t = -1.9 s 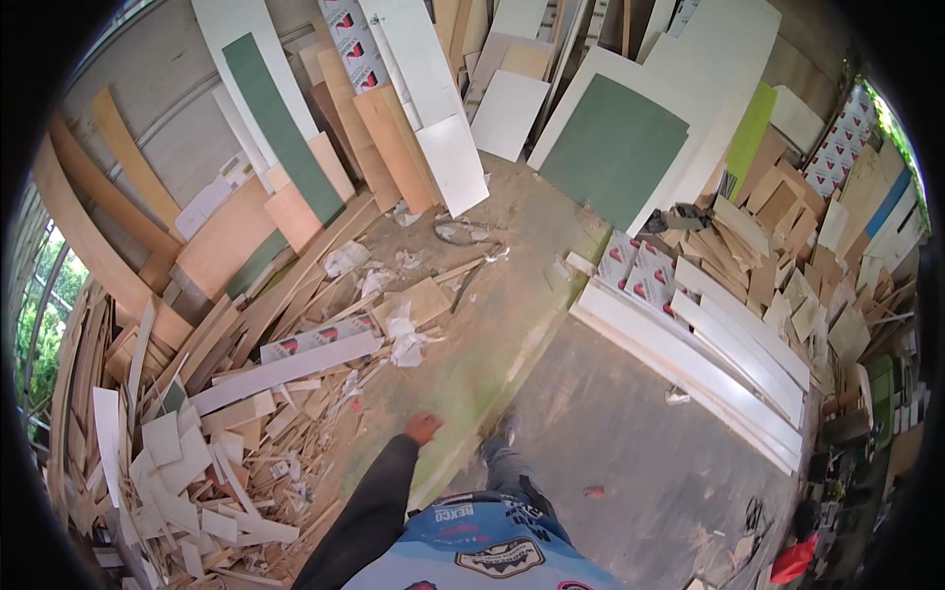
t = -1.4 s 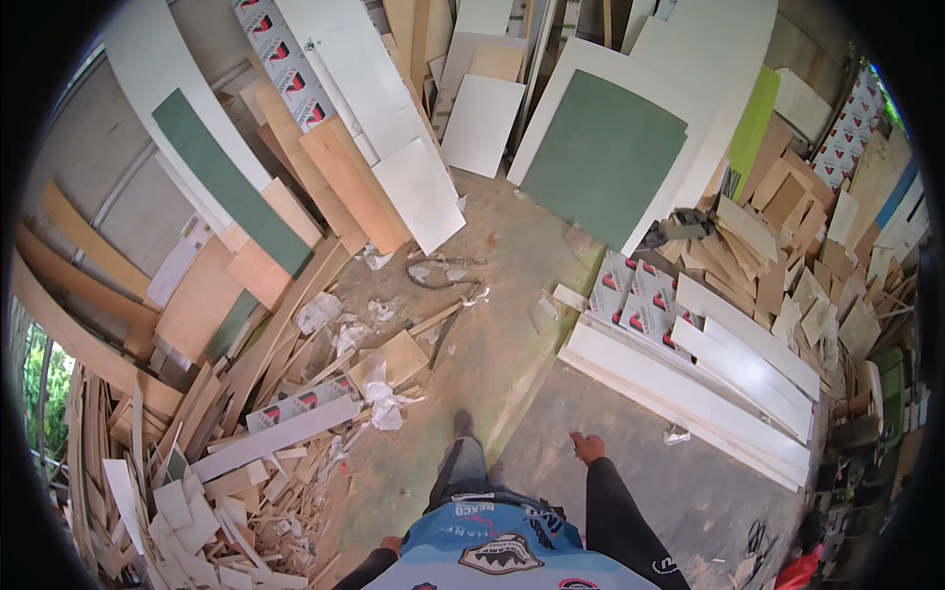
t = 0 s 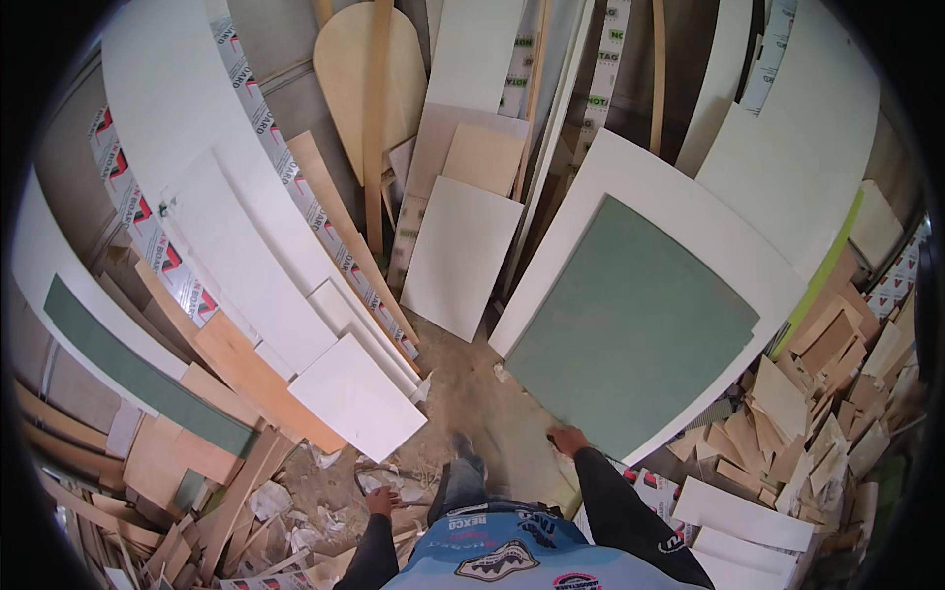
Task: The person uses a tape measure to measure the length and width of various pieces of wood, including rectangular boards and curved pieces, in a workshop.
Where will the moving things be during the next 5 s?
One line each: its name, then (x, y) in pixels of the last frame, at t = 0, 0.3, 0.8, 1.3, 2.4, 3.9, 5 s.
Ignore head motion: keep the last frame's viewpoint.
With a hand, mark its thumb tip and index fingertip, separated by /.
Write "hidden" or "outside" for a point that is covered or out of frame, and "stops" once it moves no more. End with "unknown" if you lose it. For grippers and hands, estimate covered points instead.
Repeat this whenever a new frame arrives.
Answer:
black and yellow tape measure: (554, 438) (463, 380) (402, 330) hidden (420, 275) (509, 216) (525, 202)
left hand: (397, 479)/(400, 481) (401, 400)/(413, 406) (397, 322)/(401, 320) (391, 466)/(388, 473) (404, 280)/(418, 279) (428, 403)/(425, 417) (423, 413)/(421, 430)
right hand: (556, 436)/(562, 437) (456, 380)/(459, 382) (422, 314)/(419, 311) (513, 233)/(521, 232) (428, 274)/(413, 270) (507, 218)/(510, 218) (525, 204)/(523, 205)

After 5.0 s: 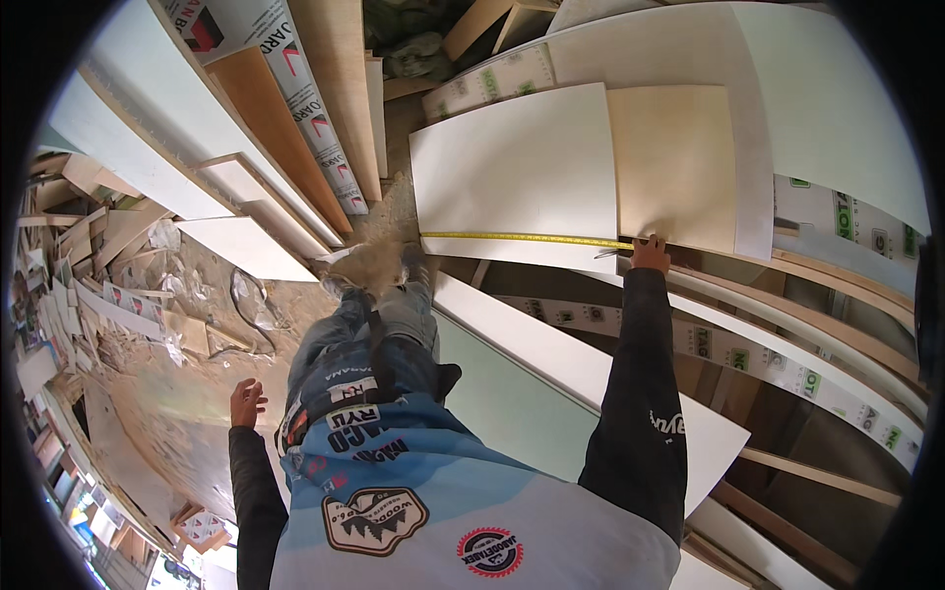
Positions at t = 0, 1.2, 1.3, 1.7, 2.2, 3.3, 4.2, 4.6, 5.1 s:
black and yellow tape measure: (642, 246) (614, 314) (610, 303) (600, 287) (600, 288) (598, 291) (395, 270) (282, 310) (273, 422)
left hand: (257, 384)/(254, 380) (273, 376)/(271, 371) (265, 366)/(263, 361) (250, 345)/(247, 339) (248, 345)/(245, 339) (238, 347)/(235, 341) (328, 262)/(340, 264) (279, 289)/(284, 285) (265, 403)/(268, 403)
right hand: (638, 248)/(637, 243) (605, 305)/(609, 307) (602, 294)/(607, 296) (592, 279)/(598, 281) (593, 281)/(600, 282) (586, 285)/(603, 282) (378, 280)/(389, 256) (485, 226)/(498, 207) (590, 244)/(615, 239)

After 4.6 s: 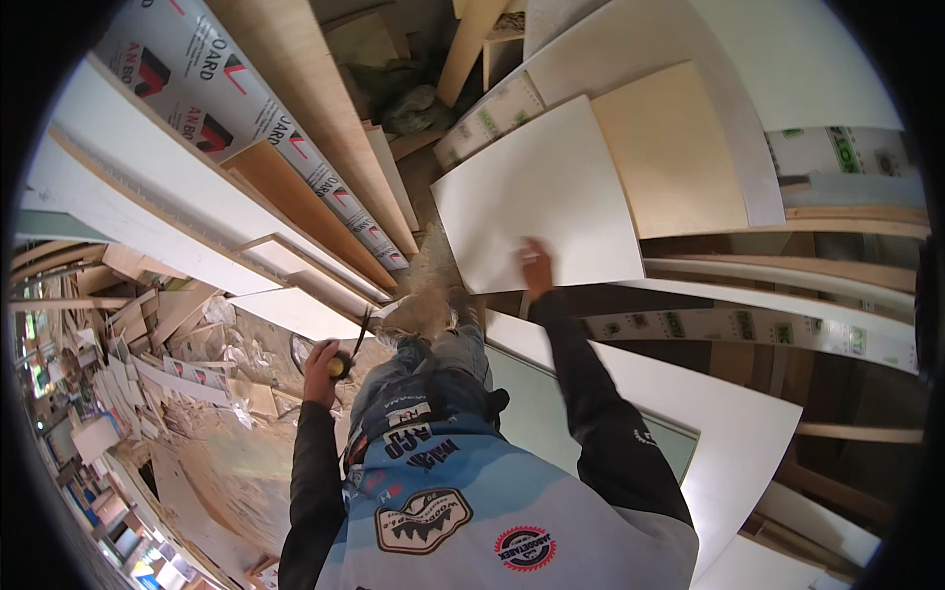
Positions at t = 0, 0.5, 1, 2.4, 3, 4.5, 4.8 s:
white-faced rectangular plywood board: (533, 202) (536, 206) (492, 217) (376, 300) (295, 403) (257, 497) (262, 514)
black and yellow tape measure: (338, 364) (342, 466) (367, 444) (398, 488) (406, 509) (318, 571) (324, 562)
left hand: (332, 346)/(336, 342) (333, 450)/(336, 450) (364, 431)/(366, 430) (389, 484)/(397, 483) (396, 510)/(403, 510) (313, 572)/(318, 570) (318, 561)/(324, 559)
right hand: (511, 260)/(519, 239) (617, 255)/(641, 244) (506, 232)/(530, 229) (333, 439)/(329, 423) (255, 482)/(250, 472) (236, 538)/(233, 534) (238, 548)/(237, 546)

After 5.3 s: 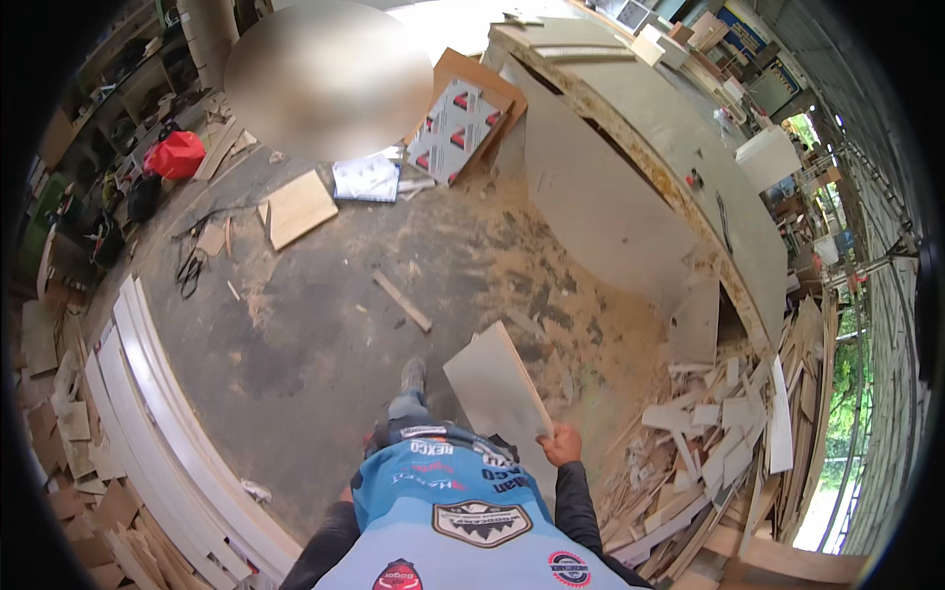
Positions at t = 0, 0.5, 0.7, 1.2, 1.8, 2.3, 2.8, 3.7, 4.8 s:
white-faced rectangular plywood board: (502, 395) (535, 320) (537, 282) (560, 240) (642, 184) (736, 224) (762, 269) (777, 295) (755, 323)
black and yellow tape measure: (336, 411) (358, 259) (381, 273) (402, 283) hidden hidden hidden hidden (762, 327)
left hand: (365, 484)/(361, 487) (369, 249)/(364, 253) (391, 262)/(384, 267) (397, 256)/(403, 273) (613, 207)/(615, 225) (609, 226)/(607, 241) (648, 249)/(644, 262) (711, 291)/(707, 300) (763, 322)/(759, 321)
right hand: (541, 440)/(544, 430) (563, 342)/(567, 336) (569, 300)/(571, 294) (592, 230)/(597, 227) (708, 202)/(712, 189) (753, 259)/(756, 255) (779, 304)/(782, 295) (786, 327)/(791, 314) (762, 331)/(771, 327)

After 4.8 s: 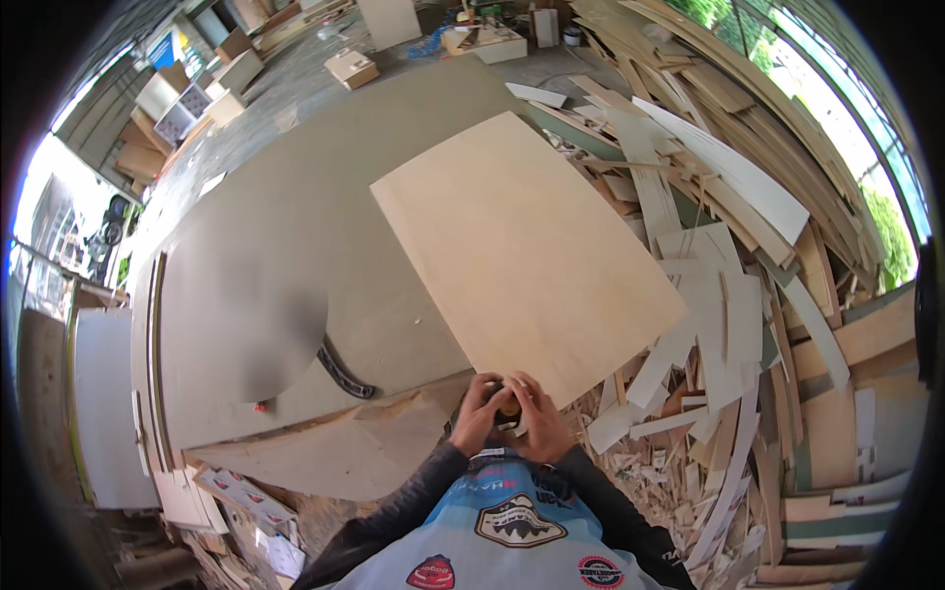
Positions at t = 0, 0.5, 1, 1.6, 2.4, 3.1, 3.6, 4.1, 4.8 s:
black and yellow tape measure: (508, 409) (554, 406) (554, 451) (559, 443) (544, 436) (555, 424) stops
left hand: (502, 388)/(500, 378) (491, 322)/(494, 320) (366, 181)/(363, 182) (381, 176)/(380, 177) (463, 298)/(446, 261) (485, 309)/(469, 264) (525, 371)/(539, 324) stops
right hand: (511, 425)/(521, 375) (540, 410)/(557, 396) (545, 447)/(557, 435) (549, 437)/(557, 432) (544, 432)/(547, 432) (556, 421)/(560, 421) stops

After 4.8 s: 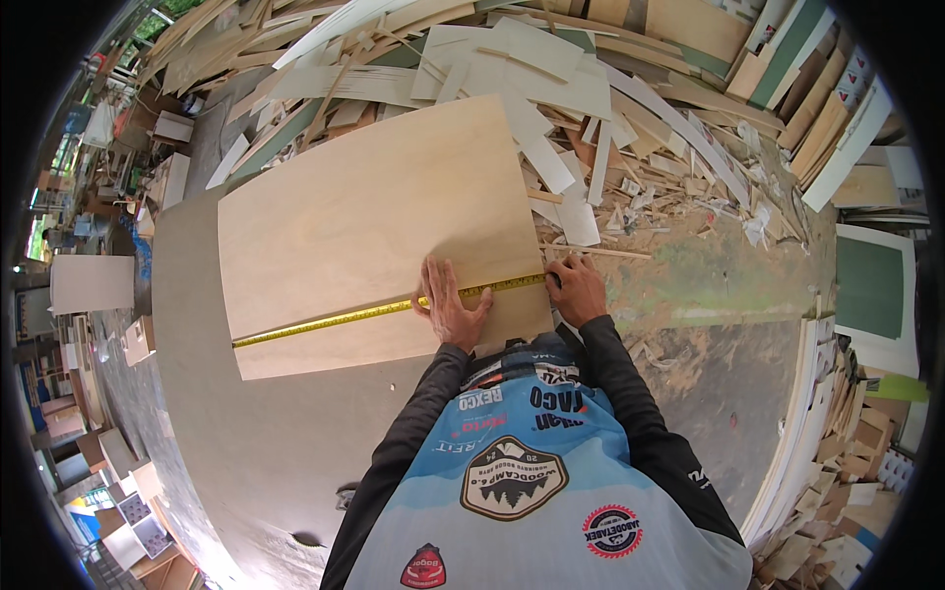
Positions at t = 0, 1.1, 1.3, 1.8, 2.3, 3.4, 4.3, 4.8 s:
black and yellow tape measure: (554, 279) (554, 279) (555, 279) (556, 272) (555, 262) (564, 263) (558, 264) (552, 265)
left hand: (489, 292)/(447, 258) (458, 298)/(402, 280) (425, 305)/(359, 306) (408, 303)/(344, 309) (408, 294)/(343, 300) stops
right hand: (550, 278)/(552, 271) (551, 279)/(552, 273) (551, 279)/(553, 274) (551, 271)/(552, 267) (551, 263)/(551, 257) (561, 261)/(561, 255) (556, 263)/(556, 257) (550, 266)/(549, 257)

